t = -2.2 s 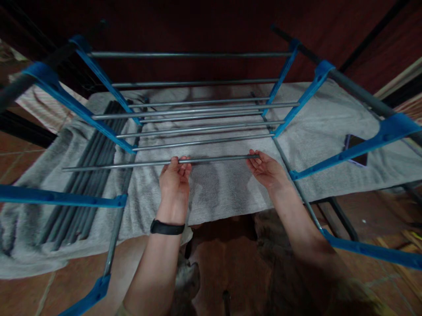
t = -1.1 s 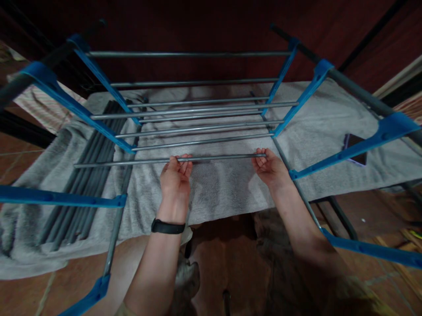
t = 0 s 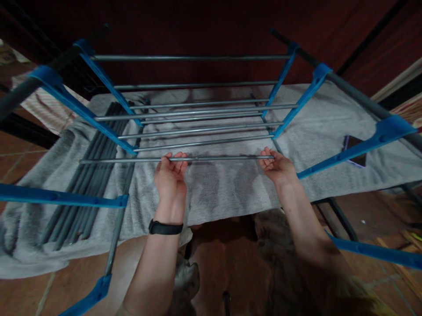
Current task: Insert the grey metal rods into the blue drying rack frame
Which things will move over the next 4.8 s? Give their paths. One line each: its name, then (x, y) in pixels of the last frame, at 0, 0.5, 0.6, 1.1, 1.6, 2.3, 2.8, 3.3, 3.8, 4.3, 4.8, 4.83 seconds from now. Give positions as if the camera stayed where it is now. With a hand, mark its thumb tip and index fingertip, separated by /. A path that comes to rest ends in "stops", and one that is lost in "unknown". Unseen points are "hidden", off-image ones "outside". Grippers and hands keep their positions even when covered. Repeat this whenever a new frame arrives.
grey metal rod: (183, 159) (184, 158) (184, 158) (189, 159) (192, 158) (198, 158) (201, 158) (203, 159) (204, 158) (206, 158) (211, 158) (211, 158)
left hand: (163, 158)/(170, 155) (169, 153)/(176, 157) (170, 153)/(177, 157) (164, 156)/(173, 154) (166, 156)/(173, 156) (171, 154)/(177, 158) (166, 157)/(176, 156) (166, 158)/(174, 157) (169, 153)/(177, 158) (167, 155)/(176, 158) (153, 158)/(167, 158) (153, 158)/(167, 158)
right hand: (270, 154)/(273, 150) (266, 154)/(268, 149) (266, 154)/(268, 149) (267, 154)/(271, 149) (266, 154)/(269, 149) (262, 155)/(265, 149) (264, 154)/(266, 149) (264, 154)/(267, 149) (261, 154)/(264, 149) (262, 152)/(264, 149) stops

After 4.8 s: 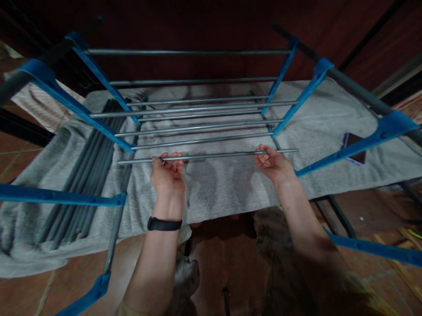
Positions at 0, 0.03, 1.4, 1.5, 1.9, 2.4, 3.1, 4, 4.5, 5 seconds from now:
grey metal rod: (210, 156) (210, 156) (216, 155) (216, 155) (219, 154) (221, 155) (226, 154) (231, 155) (233, 154) (235, 152)
right hand: (264, 149)/(267, 146) (264, 149)/(267, 146) (263, 148)/(265, 146) (263, 148)/(265, 145) (260, 150)/(263, 146) (260, 149)/(263, 146) (263, 149)/(265, 145) (261, 147)/(264, 146) (263, 148)/(265, 145) (255, 148)/(260, 145)

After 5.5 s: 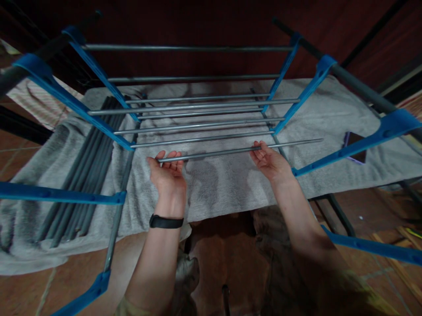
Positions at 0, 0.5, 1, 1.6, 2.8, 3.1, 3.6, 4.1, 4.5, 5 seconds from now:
grey metal rod: (241, 150) (244, 149) (246, 148) (247, 148) (222, 143) (207, 142) (179, 140) (155, 140) (151, 141) (154, 139)
left hand: (145, 157)/(164, 153) (151, 155)/(168, 155) (152, 154)/(168, 154) (157, 150)/(170, 150) (158, 135)/(164, 135) (171, 135)/(170, 131) (165, 133)/(167, 132) (123, 131)/(131, 128) (117, 133)/(128, 130) (161, 135)/(158, 132)
right hand: (260, 144)/(264, 143) (259, 144)/(263, 142) (260, 142)/(265, 143) (260, 143)/(264, 143) (260, 142)/(264, 140) (253, 144)/(254, 142) (256, 148)/(258, 144) (262, 151)/(265, 147) (260, 153)/(267, 149) (251, 155)/(258, 151)

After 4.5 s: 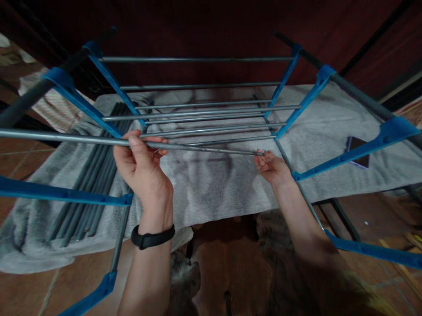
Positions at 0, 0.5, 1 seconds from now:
left hand: (134, 138)/(142, 136) (172, 140)/(168, 137) (186, 142)/(179, 138)
right hand: (263, 157)/(270, 153) (255, 159)/(261, 155) (245, 164)/(248, 160)

